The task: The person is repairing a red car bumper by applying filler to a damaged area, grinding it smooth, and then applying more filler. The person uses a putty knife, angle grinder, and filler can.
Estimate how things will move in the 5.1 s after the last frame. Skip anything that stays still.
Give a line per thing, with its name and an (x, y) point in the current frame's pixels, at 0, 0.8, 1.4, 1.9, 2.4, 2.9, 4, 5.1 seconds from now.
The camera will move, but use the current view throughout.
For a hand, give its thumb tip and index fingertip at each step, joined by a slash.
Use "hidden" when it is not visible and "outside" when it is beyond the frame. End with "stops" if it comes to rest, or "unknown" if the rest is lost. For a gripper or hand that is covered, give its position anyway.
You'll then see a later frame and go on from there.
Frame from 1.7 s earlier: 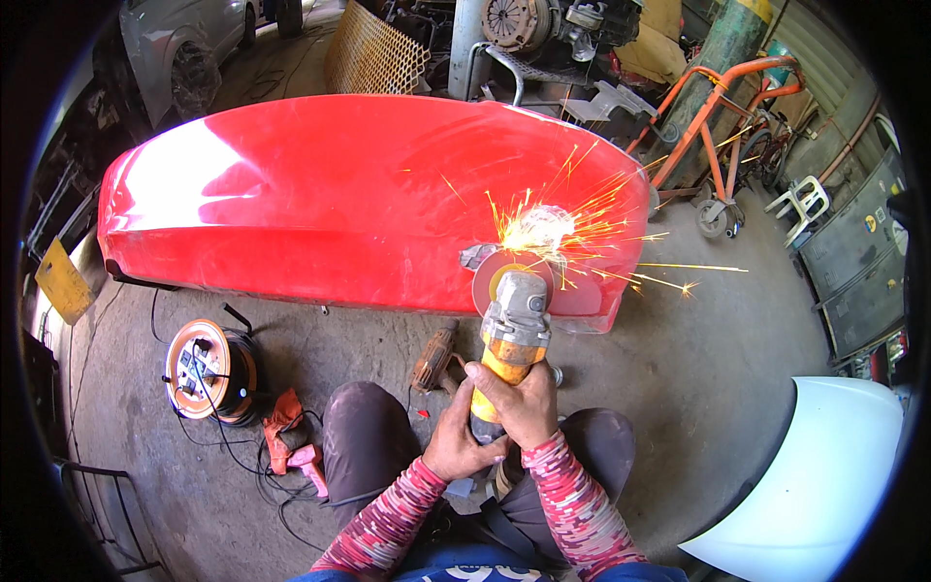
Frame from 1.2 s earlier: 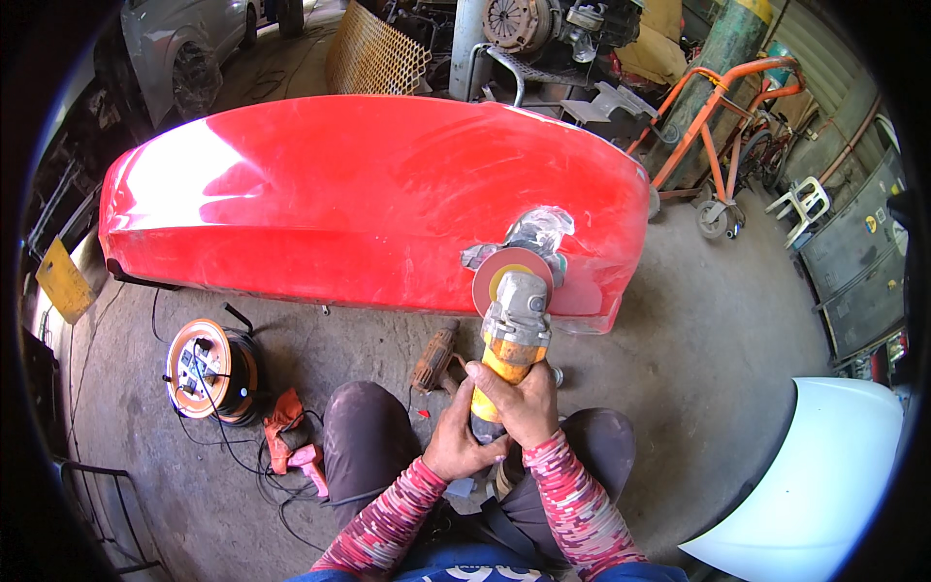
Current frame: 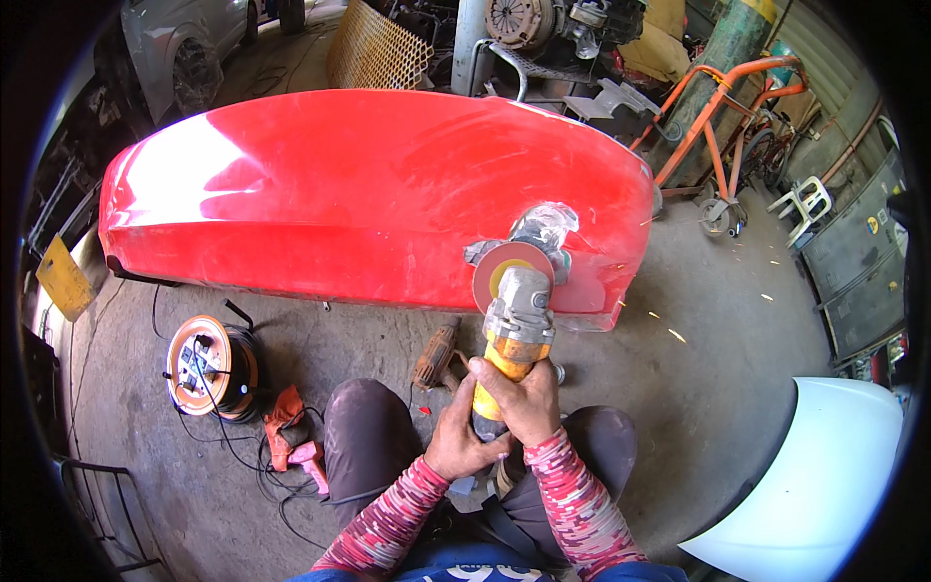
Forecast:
yellow angle grinder: (512, 346) (512, 351) (510, 358) (513, 342) (517, 347) (513, 363) (386, 397) (279, 436)
left hand: (512, 439)/(483, 363) (511, 442)/(486, 371) (509, 452)/(482, 379) (510, 435)/(486, 364) (511, 441)/(487, 364) (508, 451)/(490, 383) (435, 528)/(417, 471) (308, 472)/(306, 469)
right hand: (475, 363)/(492, 349) (473, 369)/(490, 357) (470, 377)/(490, 357) (475, 357)/(495, 340) (475, 364)/(497, 348) (474, 382)/(493, 362) (363, 432)/(370, 383) (563, 389)/(541, 379)

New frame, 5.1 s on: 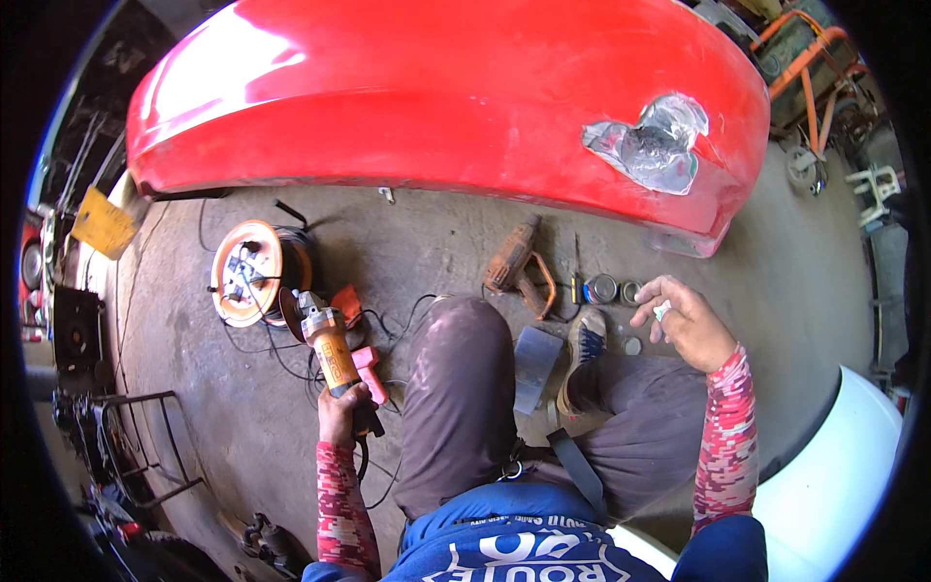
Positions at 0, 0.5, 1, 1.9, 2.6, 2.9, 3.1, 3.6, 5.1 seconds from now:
yellow angle grinder: (330, 346) (358, 281) (366, 293) (378, 273) stops
left hand: (360, 386)/(358, 382) (379, 292)/(367, 299) (387, 310)/(361, 306) (482, 305)/(481, 302) (482, 305)/(476, 307) (512, 312)/(508, 317) (530, 307)/(528, 304) (562, 270)/(563, 264) (588, 232)/(583, 238)
right hand: (663, 318)/(641, 302) (643, 322)/(633, 307) (637, 322)/(627, 299) (668, 332)/(664, 306) (664, 323)/(659, 305) (623, 291)/(619, 283) (568, 278)/(571, 286) (576, 266)/(558, 289) (619, 253)/(600, 238)

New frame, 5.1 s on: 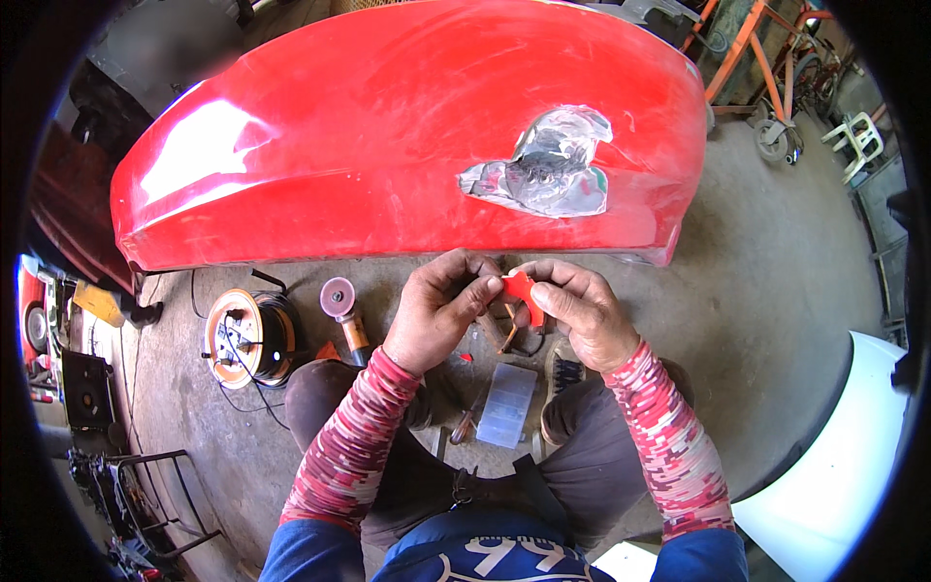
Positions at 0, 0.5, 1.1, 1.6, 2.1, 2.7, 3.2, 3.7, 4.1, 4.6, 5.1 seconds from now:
red plastic piece: (522, 295) (517, 287) (527, 283) (531, 288) (525, 286) (523, 296) (523, 294) (538, 306) (539, 317) (522, 300) (526, 303)
left hand: (496, 277)/(494, 282) (500, 279)/(503, 289) (513, 281)/(506, 280) (520, 293)/(513, 283) (510, 279)/(505, 269) (508, 293)/(509, 272) (504, 294)/(502, 278) (504, 297)/(500, 283) (504, 308)/(506, 293) (499, 291)/(503, 273) (500, 292)/(501, 278)
right hand: (529, 293)/(513, 279) (518, 304)/(521, 266) (524, 296)/(522, 274) (534, 298)/(530, 279) (534, 280)/(517, 280) (526, 274)/(520, 292) (522, 274)/(520, 288) (521, 276)/(516, 291) (520, 287)/(513, 301) (513, 272)/(509, 288) (518, 278)/(512, 288)

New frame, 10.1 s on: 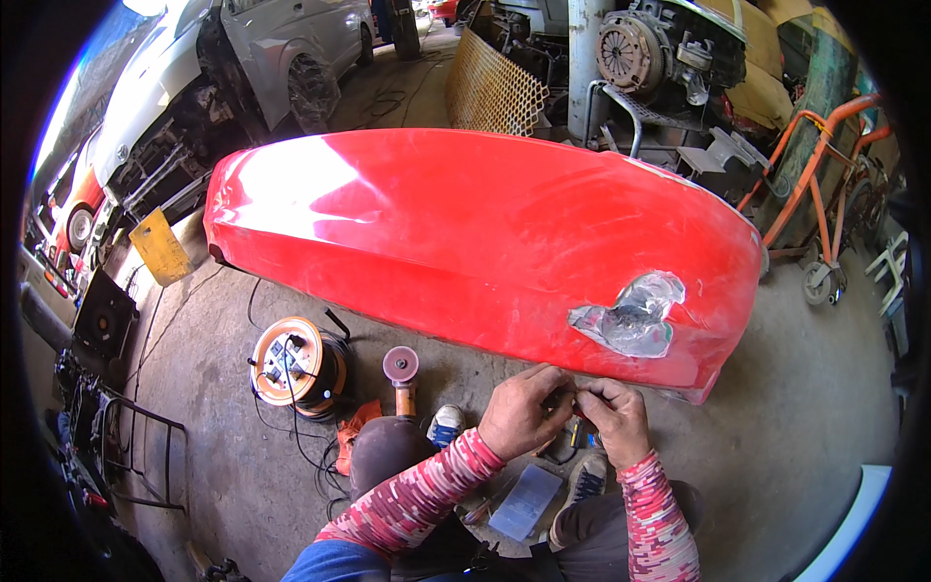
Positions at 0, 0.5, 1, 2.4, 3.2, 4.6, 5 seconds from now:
red plastic piece: (577, 406) (578, 406) (578, 406) (577, 410) (572, 399) (612, 366) (611, 367)
left hand: (567, 403)/(566, 385) (566, 400)/(565, 383) (565, 401)/(565, 383) (567, 404)/(567, 389) (561, 399)/(562, 385) (609, 330)/(610, 321) (609, 329)/(607, 324)
right hand: (580, 395)/(572, 396) (578, 393)/(572, 394) (578, 393)/(572, 394) (578, 397)/(573, 398) (577, 390)/(570, 390) (625, 350)/(612, 353) (622, 349)/(608, 353)

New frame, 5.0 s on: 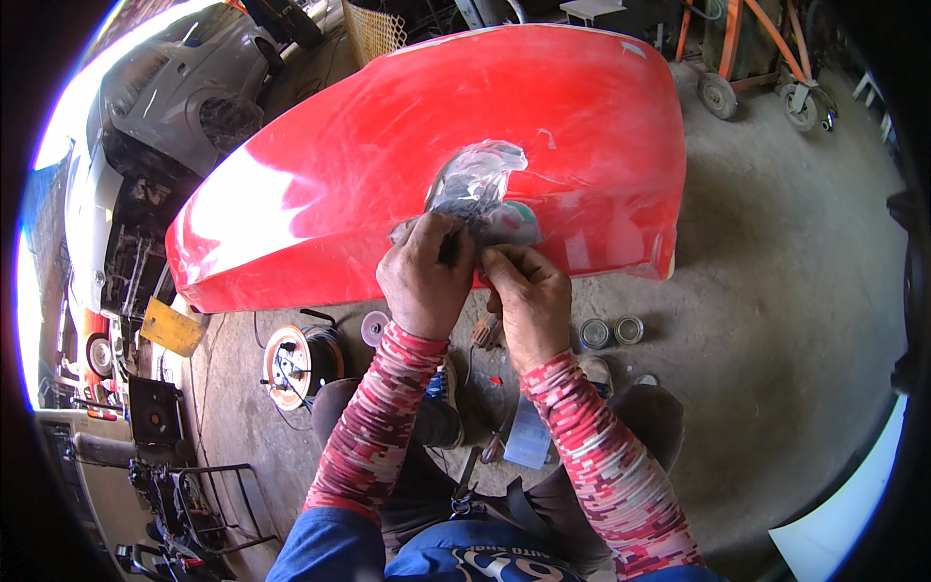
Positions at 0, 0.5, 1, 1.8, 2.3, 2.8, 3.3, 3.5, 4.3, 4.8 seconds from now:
left hand: (464, 234)/(455, 230) (466, 232)/(456, 223) (469, 250)/(466, 221) (472, 285)/(466, 222) (470, 292)/(464, 228) (465, 286)/(462, 228) (454, 280)/(460, 256) (454, 262)/(454, 242) (459, 238)/(448, 233) (465, 295)/(469, 278)
right hand: (488, 250)/(481, 260) (490, 250)/(480, 258) (490, 246)/(484, 250) (507, 244)/(496, 251) (503, 244)/(497, 251) (503, 244)/(493, 252) (478, 256)/(465, 269) (488, 249)/(476, 263) stops

